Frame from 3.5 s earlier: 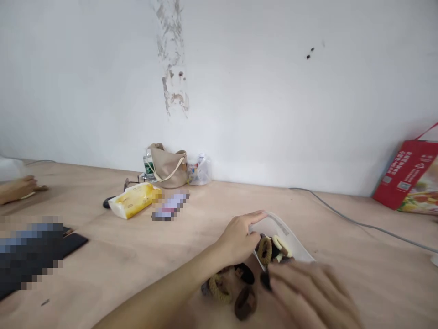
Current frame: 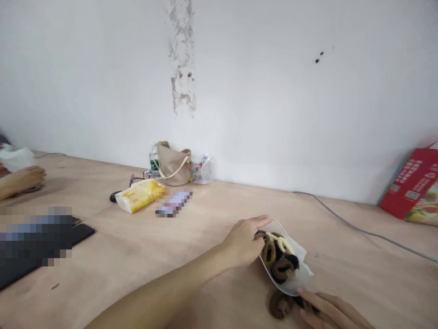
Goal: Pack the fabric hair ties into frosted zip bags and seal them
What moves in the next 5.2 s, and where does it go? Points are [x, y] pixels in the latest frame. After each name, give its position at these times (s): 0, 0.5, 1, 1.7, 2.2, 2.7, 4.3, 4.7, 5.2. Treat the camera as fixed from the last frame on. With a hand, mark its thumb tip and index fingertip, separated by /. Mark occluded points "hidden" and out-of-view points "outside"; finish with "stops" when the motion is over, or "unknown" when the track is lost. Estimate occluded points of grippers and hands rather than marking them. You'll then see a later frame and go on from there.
frosted zip bag: [284, 259] [278, 249] [279, 248] [275, 257] [275, 253] [272, 270] [257, 257] [248, 264] [253, 267]
left hand: [257, 243]/[275, 220] [253, 236]/[268, 214] [252, 236]/[268, 215] [250, 237]/[268, 219] [248, 229]/[265, 231] [237, 229]/[233, 217] [255, 269]/[263, 246] [259, 284]/[264, 249] [264, 289]/[270, 247]

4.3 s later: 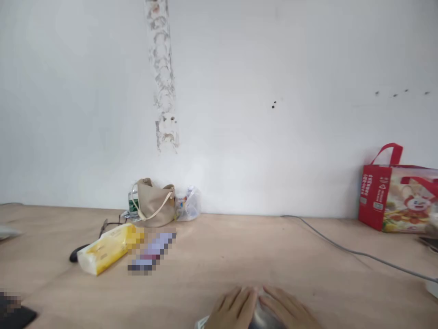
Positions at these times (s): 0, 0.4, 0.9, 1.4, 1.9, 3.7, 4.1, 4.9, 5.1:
frosted zip bag: [255, 313] [246, 327] outside outside outside [252, 325] [232, 321] [230, 313] [228, 312]
left hand: outside/[260, 295] outside/[261, 299] outside/[266, 295] outside/[262, 295] outside/[262, 298] outside/[258, 295] outside outside outside

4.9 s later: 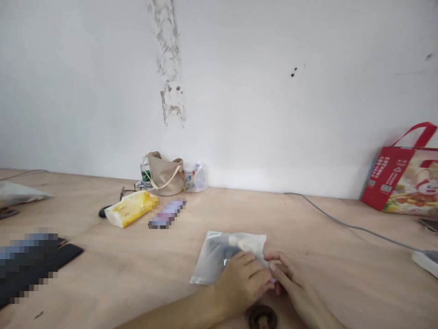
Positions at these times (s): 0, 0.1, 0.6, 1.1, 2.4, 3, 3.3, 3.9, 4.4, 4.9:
frosted zip bag: [233, 260] [231, 260] [239, 257] [261, 257] [255, 270] [267, 285] [265, 282] [255, 226] [257, 233] [259, 237]
left hand: [277, 285]/[268, 285] [273, 277]/[266, 278] [263, 277]/[255, 281] [237, 272]/[233, 267] [227, 245]/[220, 263] [231, 267]/[233, 281] [228, 270]/[237, 268] [230, 224]/[228, 222] [229, 222]/[236, 222] [236, 235]/[243, 241]

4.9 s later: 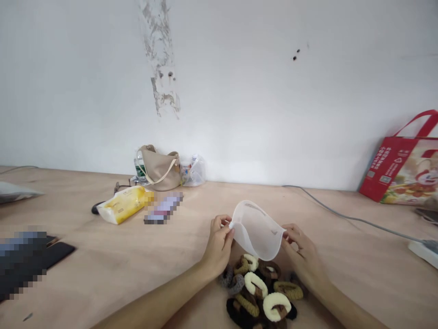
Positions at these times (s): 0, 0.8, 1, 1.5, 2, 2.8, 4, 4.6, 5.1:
frosted zip bag: [257, 230] [256, 234] [255, 232] [258, 230] [268, 236] stops
gray hair tie: hidden hidden hidden [225, 237] [216, 232] [259, 238] [259, 238] [259, 238] hidden
gray hair tie: [296, 281] [296, 281] [296, 281] [296, 281] [296, 281] [290, 277] [267, 241] [267, 241] hidden
gray hair tie: [227, 276] [227, 276] [227, 276] [227, 276] [227, 276] [222, 275] [222, 262] [262, 212] hidden
left hand: [234, 229]/[240, 235] [232, 244]/[244, 227] [228, 240]/[238, 225] [226, 243]/[228, 239] [208, 241]/[210, 244] [226, 279]/[228, 279] [223, 274]/[228, 260] [253, 231]/[260, 222] [227, 296]/[237, 290]
right hand: [279, 236]/[273, 241] [270, 245]/[264, 247] [270, 245]/[263, 243] [299, 250]/[292, 240] [306, 263]/[295, 244] [302, 294]/[290, 284] [287, 306]/[280, 301] [286, 296]/[277, 297] [287, 298]/[277, 298]

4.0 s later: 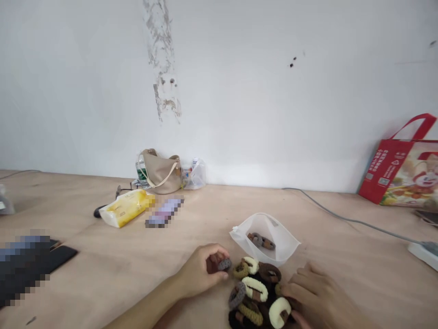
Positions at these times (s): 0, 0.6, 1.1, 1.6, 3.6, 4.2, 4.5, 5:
gray hair tie: [223, 265] [262, 215] hidden hidden hidden hidden hidden hidden
gray hair tie: [237, 295] [237, 295] [233, 289] [269, 233] hidden hidden hidden hidden
olive hair tie: [240, 271] [240, 271] [240, 271] hidden [242, 271] [245, 253] [264, 220] [271, 232]
cream hair tie: [279, 312] [279, 312] [279, 312] [279, 312] [279, 312] [279, 312] [280, 306] [282, 298]
left hand: [224, 276]/[229, 263] [253, 234]/[261, 225] [229, 299]/[238, 293] [266, 236]/[276, 231] [235, 280]/[250, 275] [238, 266]/[252, 265] [259, 238]/[271, 237] [251, 299]/[261, 303]
right hand: [289, 309]/[281, 303] [288, 299]/[278, 299] [288, 301]/[278, 301] [292, 307]/[278, 291] unknown

